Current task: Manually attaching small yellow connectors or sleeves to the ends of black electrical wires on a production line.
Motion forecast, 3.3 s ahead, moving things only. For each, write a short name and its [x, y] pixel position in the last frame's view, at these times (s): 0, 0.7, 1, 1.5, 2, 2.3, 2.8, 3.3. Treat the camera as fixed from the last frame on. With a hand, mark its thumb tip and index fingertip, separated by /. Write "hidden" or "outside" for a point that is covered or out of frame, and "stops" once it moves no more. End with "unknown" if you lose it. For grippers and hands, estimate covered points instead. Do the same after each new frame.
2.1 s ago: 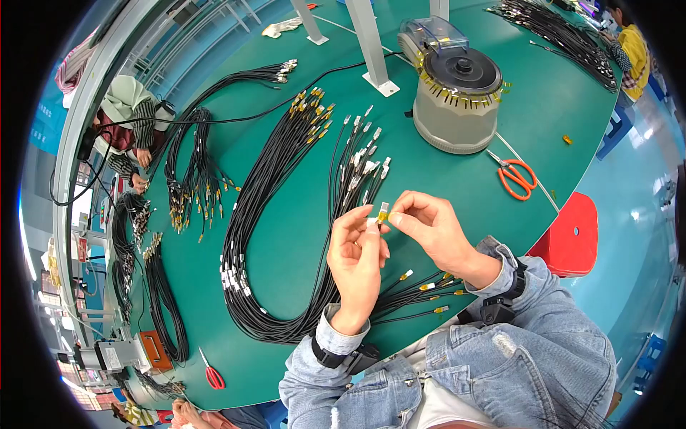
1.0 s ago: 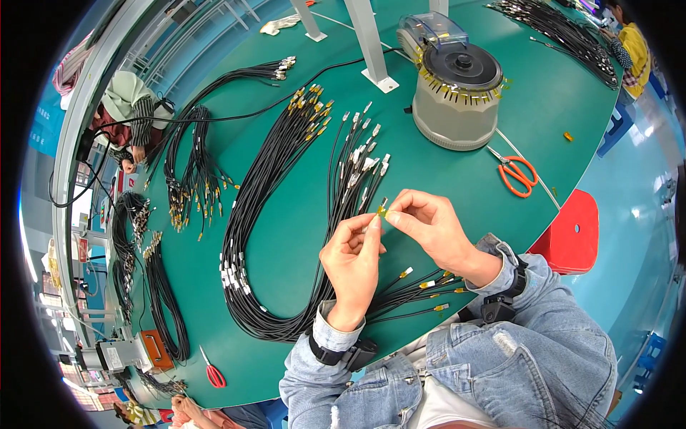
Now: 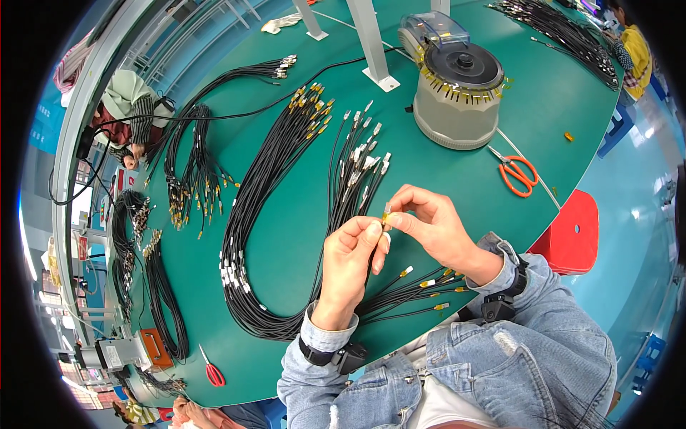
black cable with metal plug: [387, 211] [400, 216] [443, 248] stops
piece of yellow tape: [385, 219] [397, 222] [439, 250] [443, 254] stops
piece of yellow tape: hidden hidden hidden [502, 74] [454, 139] [405, 178] [398, 188] [397, 193]
left hand: [374, 223]/[385, 229] [393, 235]/[399, 245] [423, 253]/[424, 250] [385, 257]/[382, 249] [351, 257]/[347, 251] [346, 254]/[343, 248] [338, 256]/[337, 246] [351, 247]/[343, 241]
right hand: [392, 220]/[390, 219] [407, 206]/[397, 220] [515, 83]/[505, 82] [510, 71]/[506, 79] [467, 134]/[466, 145] [415, 177]/[415, 183] [407, 189]/[406, 193] [407, 192]/[404, 196]

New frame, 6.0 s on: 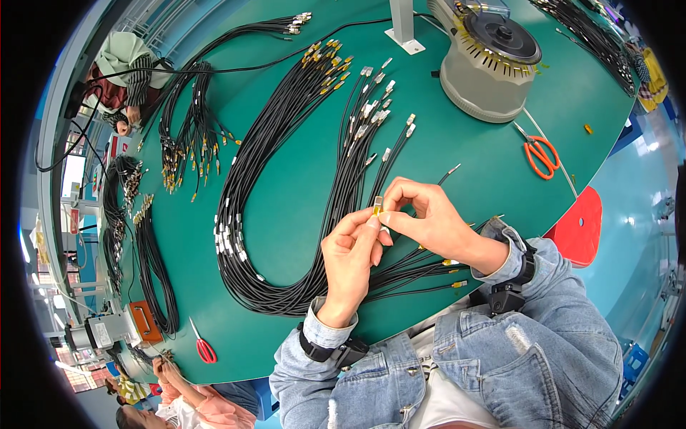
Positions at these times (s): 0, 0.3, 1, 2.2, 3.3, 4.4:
black cable with metal plug: [378, 204] [378, 204] [377, 204] [369, 208] [374, 208] [378, 227]
piece of yellow tape: [377, 210] [378, 211] [378, 210] [370, 216] [372, 215] [380, 232]
left hand: [373, 220]/[380, 210] [374, 220]/[381, 210] [372, 221]/[378, 211] [360, 216]/[373, 226] [366, 224]/[376, 227] [374, 239]/[388, 256]
right hand: [384, 218]/[392, 220] [384, 219]/[392, 221] [382, 216]/[391, 218] [380, 215]/[379, 219] [382, 217]/[380, 218] [385, 230]/[381, 235]

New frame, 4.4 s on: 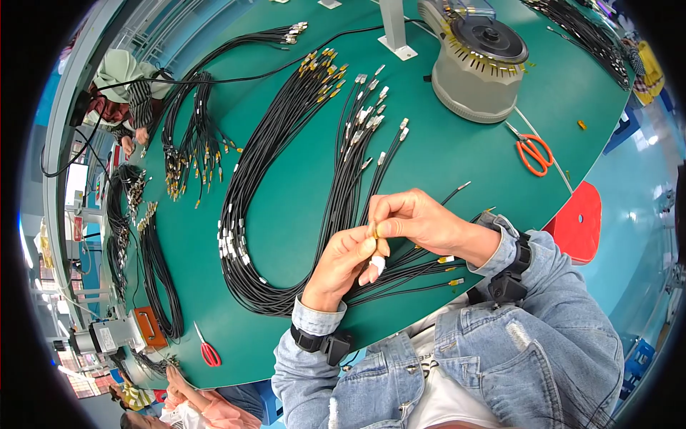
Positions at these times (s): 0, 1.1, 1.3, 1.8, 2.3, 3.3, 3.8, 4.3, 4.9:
black cable with metal plug: [374, 227] [481, 243] [481, 243] [481, 243] [481, 243] hidden hidden hidden hidden
black cable with metal plug: [462, 187] [463, 178] [452, 161] [439, 146] [445, 153] [445, 153] [446, 154] stops
piece of yellow tape: [376, 233] [477, 245] [477, 245] [477, 245] [477, 245] hidden hidden hidden hidden
piece of yellow tape: hidden [525, 52] [523, 68] [440, 171] [429, 172] [424, 172] [425, 172] stops
left hand: [370, 239]/[384, 255] [427, 205]/[421, 195] [423, 197]/[416, 189] [419, 169]/[426, 165] [418, 179]/[425, 182] [414, 180]/[426, 185] stops
right hand: [380, 230]/[377, 235] [533, 52]/[531, 62] [529, 69]/[527, 79] [446, 176]/[449, 178] [437, 177]/[439, 178] [434, 176]/[436, 179] [433, 177]/[439, 180] stops

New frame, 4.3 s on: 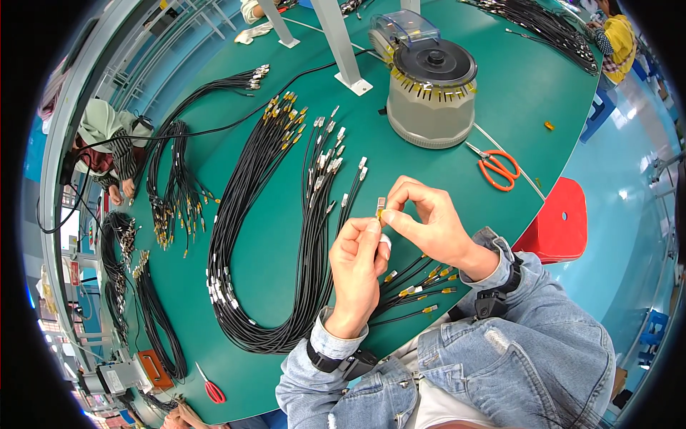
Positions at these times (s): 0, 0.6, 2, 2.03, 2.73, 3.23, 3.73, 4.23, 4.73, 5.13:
black cable with metal plug: [382, 205] [380, 210] [368, 210] [369, 210] [372, 213] [376, 219] [377, 218] [373, 215] [384, 217] [442, 225]
piece of yellow tape: [381, 214] [381, 218] [372, 218] [371, 218] [371, 221] [377, 228] [377, 224] [374, 223] [385, 224] [439, 230]
left hand: [370, 223]/[381, 227] [371, 221]/[379, 229] [367, 225]/[377, 230] [367, 226]/[377, 230] [365, 232]/[384, 238] [365, 231]/[386, 251] [379, 238]/[388, 244] [368, 236]/[388, 248] [379, 237]/[398, 250] [404, 251]/[405, 245]
right hand: [386, 218]/[392, 218] [387, 222]/[391, 221] [386, 216]/[384, 218] [385, 218]/[384, 220] [381, 223]/[384, 228] [382, 225]/[380, 228] [385, 224]/[379, 224] [383, 223]/[375, 223] [391, 224]/[377, 227] [469, 123]/[457, 123]

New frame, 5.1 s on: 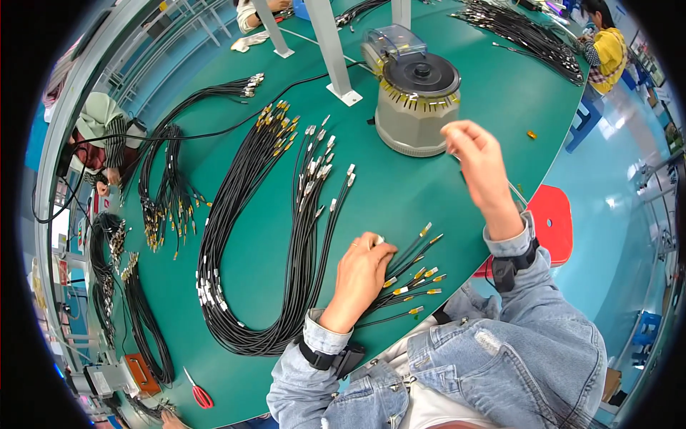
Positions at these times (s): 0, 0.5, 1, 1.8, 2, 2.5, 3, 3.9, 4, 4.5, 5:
black cable with metal plug: [427, 228] [438, 241] [438, 241] hidden hidden hidden hidden hidden hidden hidden hidden
black cable with metal plug: [333, 205] [333, 205] [335, 205] [343, 215] [346, 219] [346, 218] [347, 218] [343, 220] stops
piece of yellow tape: [423, 233] [435, 244] [435, 244] hidden hidden hidden hidden hidden hidden hidden hidden
piece of yellow tape: hidden [451, 94] [400, 155] [347, 226] stops
left hand: [390, 254]/[391, 249] [338, 247]/[331, 239] [329, 253]/[319, 252] [340, 230]/[343, 220] [342, 233]/[346, 221] [344, 235]/[347, 224] unknown
right hand: [452, 131]/[440, 132] [462, 89]/[456, 97] [407, 150]/[407, 161] [353, 228]/[359, 232] [351, 233]/[356, 235] [352, 232]/[360, 231] [355, 233]/[362, 232] [353, 230]/[357, 234] [352, 230]/[356, 233] [352, 230]/[355, 234] [350, 228]/[353, 224]

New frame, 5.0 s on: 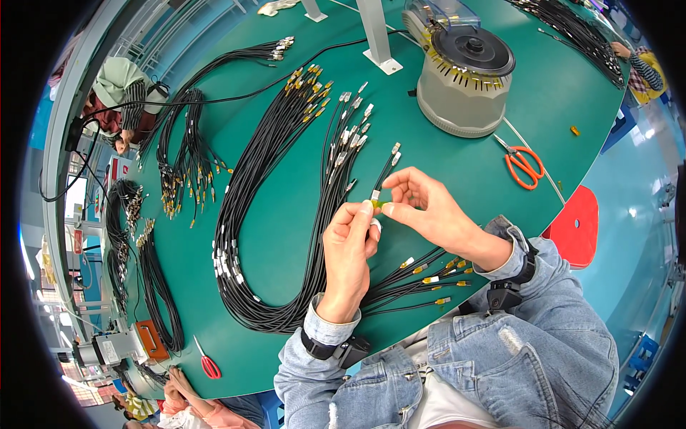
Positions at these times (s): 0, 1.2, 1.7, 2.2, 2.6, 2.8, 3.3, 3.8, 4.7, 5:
left hand: [366, 205]/[374, 213] [375, 211]/[375, 202] [376, 213]/[377, 203] [378, 217]/[379, 207] [377, 217]/[380, 207] [377, 216]/[380, 207] [377, 217]/[380, 207] [363, 209]/[373, 213] [370, 214]/[371, 213] [369, 215]/[372, 215]
right hand: [385, 208]/[388, 203] [390, 215]/[389, 219] [387, 212]/[388, 215] [388, 212]/[392, 213] stops

